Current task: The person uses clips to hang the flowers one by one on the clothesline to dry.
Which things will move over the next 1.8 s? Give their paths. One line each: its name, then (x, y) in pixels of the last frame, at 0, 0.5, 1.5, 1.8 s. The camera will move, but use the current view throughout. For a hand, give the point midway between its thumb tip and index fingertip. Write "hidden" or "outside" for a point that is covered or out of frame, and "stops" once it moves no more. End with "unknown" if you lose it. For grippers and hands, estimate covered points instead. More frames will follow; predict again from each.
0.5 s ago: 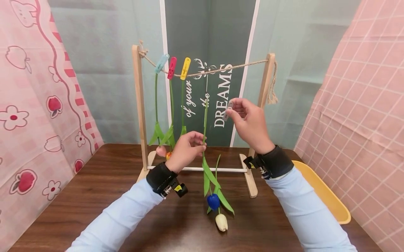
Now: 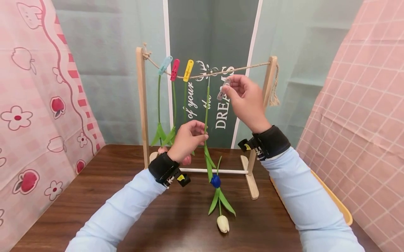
blue tulip: (206, 141) (203, 132) (202, 130) (202, 129)
clear gray clip: (223, 90) (217, 70) (206, 70) (205, 70)
left hand: (211, 133) (208, 124) (206, 120) (206, 120)
right hand: (230, 83) (224, 60) (211, 56) (210, 56)

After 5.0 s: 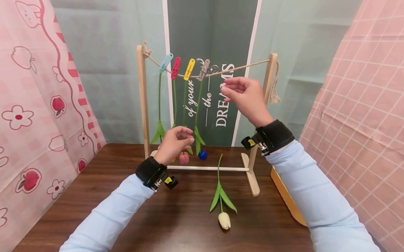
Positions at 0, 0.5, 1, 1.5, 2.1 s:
left hand: (196, 137) (197, 149) (202, 164) (206, 178) (208, 183)
right hand: (227, 85) (231, 109) (236, 129) (244, 141) (263, 150)

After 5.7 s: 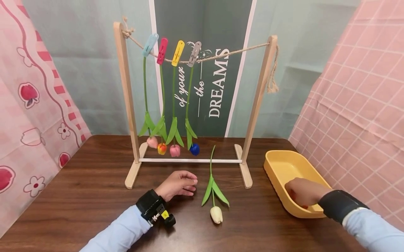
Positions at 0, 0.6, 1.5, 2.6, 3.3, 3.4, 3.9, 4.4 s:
white tulip: (212, 183) (212, 183) (212, 183) (213, 184) (214, 184) (214, 183) (216, 177) (217, 164)
red clip: (304, 206) (297, 177) (262, 161) (238, 161) (236, 160) (237, 159) (239, 147) (242, 123)
left hand: (200, 183) (199, 178) (204, 171) (216, 173) (218, 175) (219, 174) (221, 165) (223, 154)
right hand: (299, 200) (297, 179) (264, 161) (241, 161) (239, 159) (240, 158) (243, 145) (248, 121)

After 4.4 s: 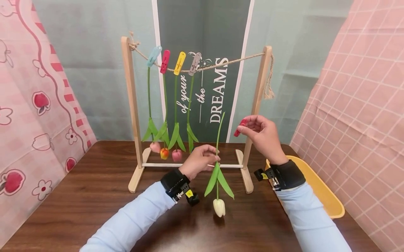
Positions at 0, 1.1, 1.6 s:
white tulip: (217, 167) (215, 137) (215, 128)
red clip: (241, 127) (239, 77) (231, 57)
left hand: (223, 158) (221, 130) (221, 122)
right hand: (246, 125) (246, 71) (237, 48)

